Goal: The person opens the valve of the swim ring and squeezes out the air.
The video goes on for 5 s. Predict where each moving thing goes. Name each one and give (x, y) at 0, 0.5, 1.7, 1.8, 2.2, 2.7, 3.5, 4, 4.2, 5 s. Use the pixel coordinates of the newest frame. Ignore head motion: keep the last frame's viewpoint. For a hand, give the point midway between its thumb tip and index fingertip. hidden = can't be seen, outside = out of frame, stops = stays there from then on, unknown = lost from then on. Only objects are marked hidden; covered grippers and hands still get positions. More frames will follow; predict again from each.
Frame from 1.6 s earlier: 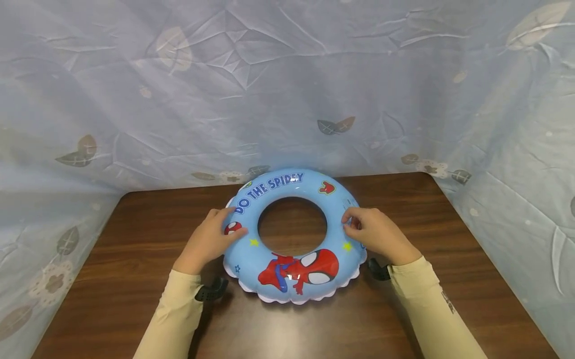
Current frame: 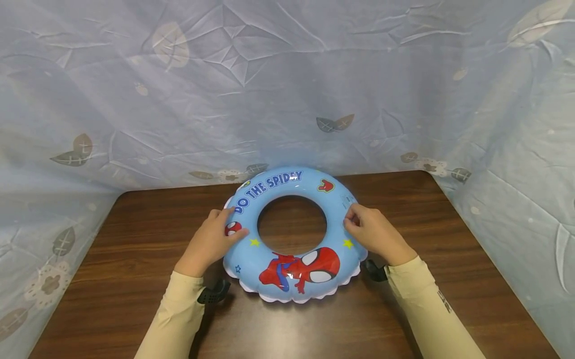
left hand: (240, 219) (240, 219) (240, 219) (240, 219) (240, 220) (240, 220) (239, 219) (253, 227) (254, 229) (253, 232)

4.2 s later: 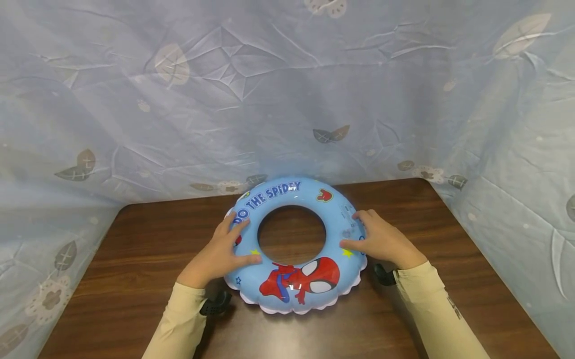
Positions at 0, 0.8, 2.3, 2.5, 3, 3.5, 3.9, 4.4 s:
right hand: (346, 229) (345, 227) (345, 236) (344, 237) (342, 239) (339, 240) stops

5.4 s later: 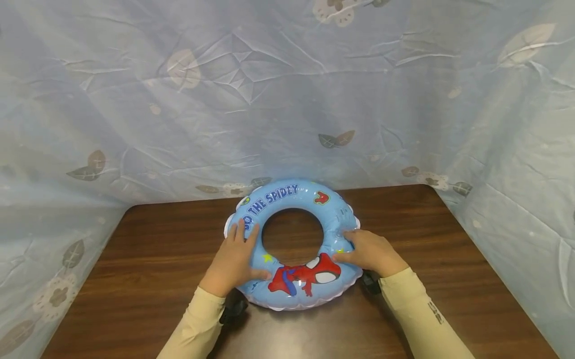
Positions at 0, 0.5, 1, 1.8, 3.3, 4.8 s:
left hand: (264, 250) (266, 253) (264, 254) (275, 275) (277, 279) (282, 277)
right hand: (336, 246) (337, 245) (339, 237) (348, 254) (322, 274) (318, 274)

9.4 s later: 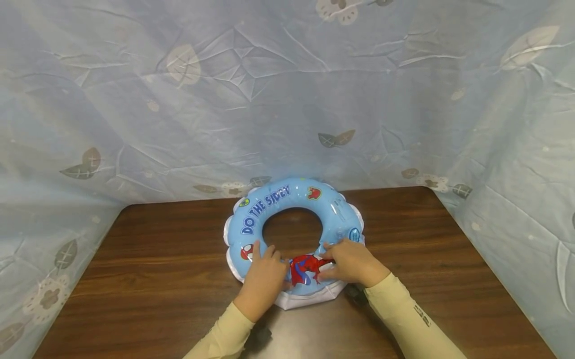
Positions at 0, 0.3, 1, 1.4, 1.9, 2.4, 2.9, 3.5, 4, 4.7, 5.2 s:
left hand: (289, 275) (289, 275) (290, 275) (289, 274) (290, 274) (288, 269) (287, 269) (304, 274) (307, 280) (306, 286) (307, 288)

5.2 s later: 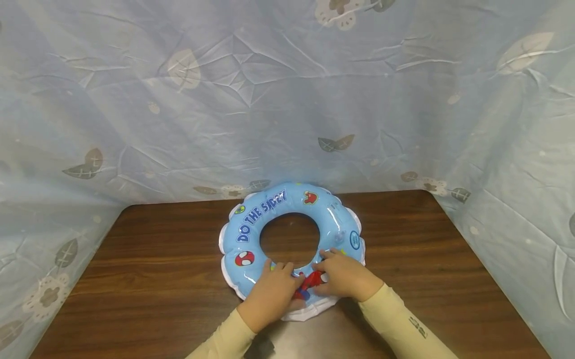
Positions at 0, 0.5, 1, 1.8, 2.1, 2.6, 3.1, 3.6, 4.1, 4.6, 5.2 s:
blue Spider-Man inflatable swim ring: (292, 249) (292, 250) (292, 250) (302, 247) stops
left hand: (304, 290) (305, 291) (305, 286) (288, 275) stops
right hand: (312, 278) (312, 281) (314, 277) (326, 267) (321, 268) stops

